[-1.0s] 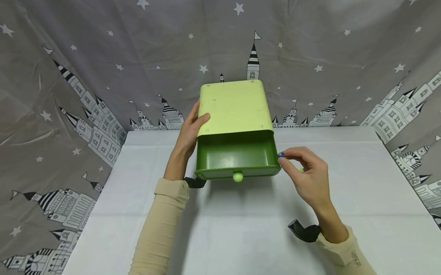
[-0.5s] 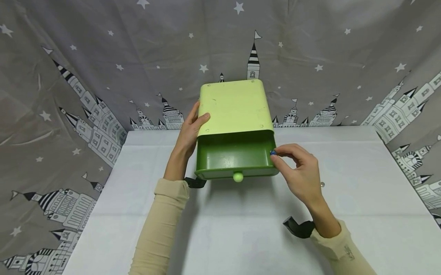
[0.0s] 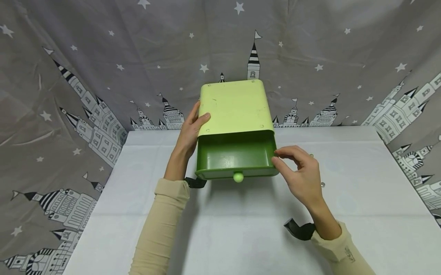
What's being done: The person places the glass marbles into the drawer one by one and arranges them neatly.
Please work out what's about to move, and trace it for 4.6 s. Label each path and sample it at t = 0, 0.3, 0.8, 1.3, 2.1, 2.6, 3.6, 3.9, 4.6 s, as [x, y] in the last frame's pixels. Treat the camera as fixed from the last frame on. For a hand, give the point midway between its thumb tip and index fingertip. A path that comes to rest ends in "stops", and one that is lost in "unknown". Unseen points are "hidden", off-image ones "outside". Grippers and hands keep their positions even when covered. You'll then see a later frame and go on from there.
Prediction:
right hand: [265, 156] [267, 159] [273, 161] [281, 164] [304, 166] [313, 170] [317, 177] [317, 181] [315, 184]

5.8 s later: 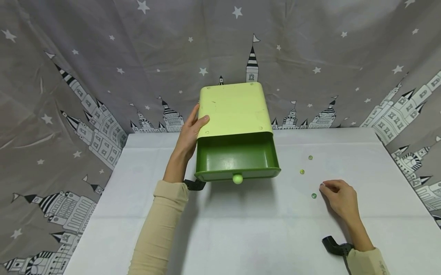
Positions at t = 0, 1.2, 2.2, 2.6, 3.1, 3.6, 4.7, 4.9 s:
clear dark-swirled glass marble: [322, 185] [327, 178] [321, 171] [310, 172] [293, 170] [279, 164] [250, 166] [250, 166]
right hand: [315, 185] [318, 178] [312, 171] [301, 173] [284, 171] [269, 166] [256, 162] [257, 163]

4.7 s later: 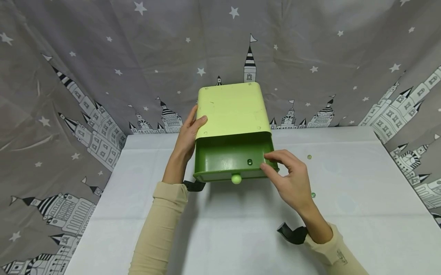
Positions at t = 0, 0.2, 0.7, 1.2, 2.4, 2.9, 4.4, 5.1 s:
right hand: [254, 161] [256, 162] [257, 164] [261, 163] [303, 165] [316, 170] [311, 187] [306, 193]

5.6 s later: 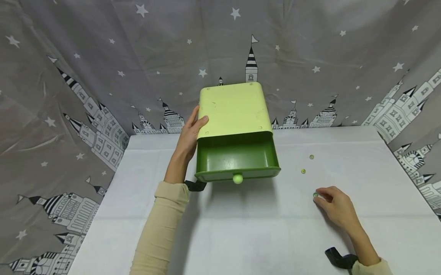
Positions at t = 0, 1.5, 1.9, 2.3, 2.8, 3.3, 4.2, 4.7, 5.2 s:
green glass marble: [315, 195] [315, 195] [316, 192] [317, 191] [318, 187] [319, 185] [309, 176] [291, 169] [271, 161]
right hand: [307, 195] [308, 196] [309, 193] [309, 192] [310, 189] [311, 185] [301, 179] [284, 172] [264, 164]

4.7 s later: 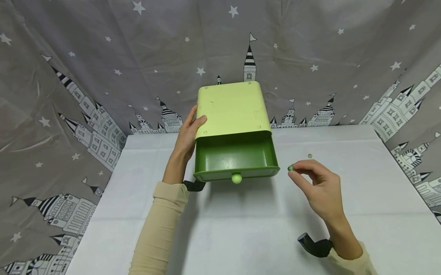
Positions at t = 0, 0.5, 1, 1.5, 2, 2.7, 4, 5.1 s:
green glass marble: [290, 168] [270, 160] [267, 156] [257, 143] [257, 143] [257, 143] hidden hidden
right hand: [283, 171] [263, 163] [259, 160] [260, 157] [263, 161] [270, 163] [290, 164] [299, 166]

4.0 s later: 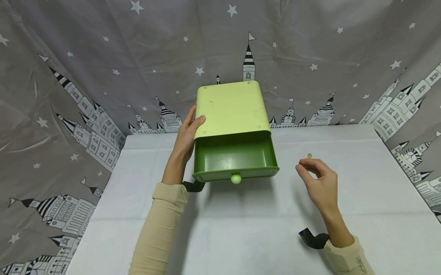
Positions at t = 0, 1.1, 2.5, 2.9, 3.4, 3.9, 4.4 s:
right hand: [289, 164] [299, 166] [294, 168] stops

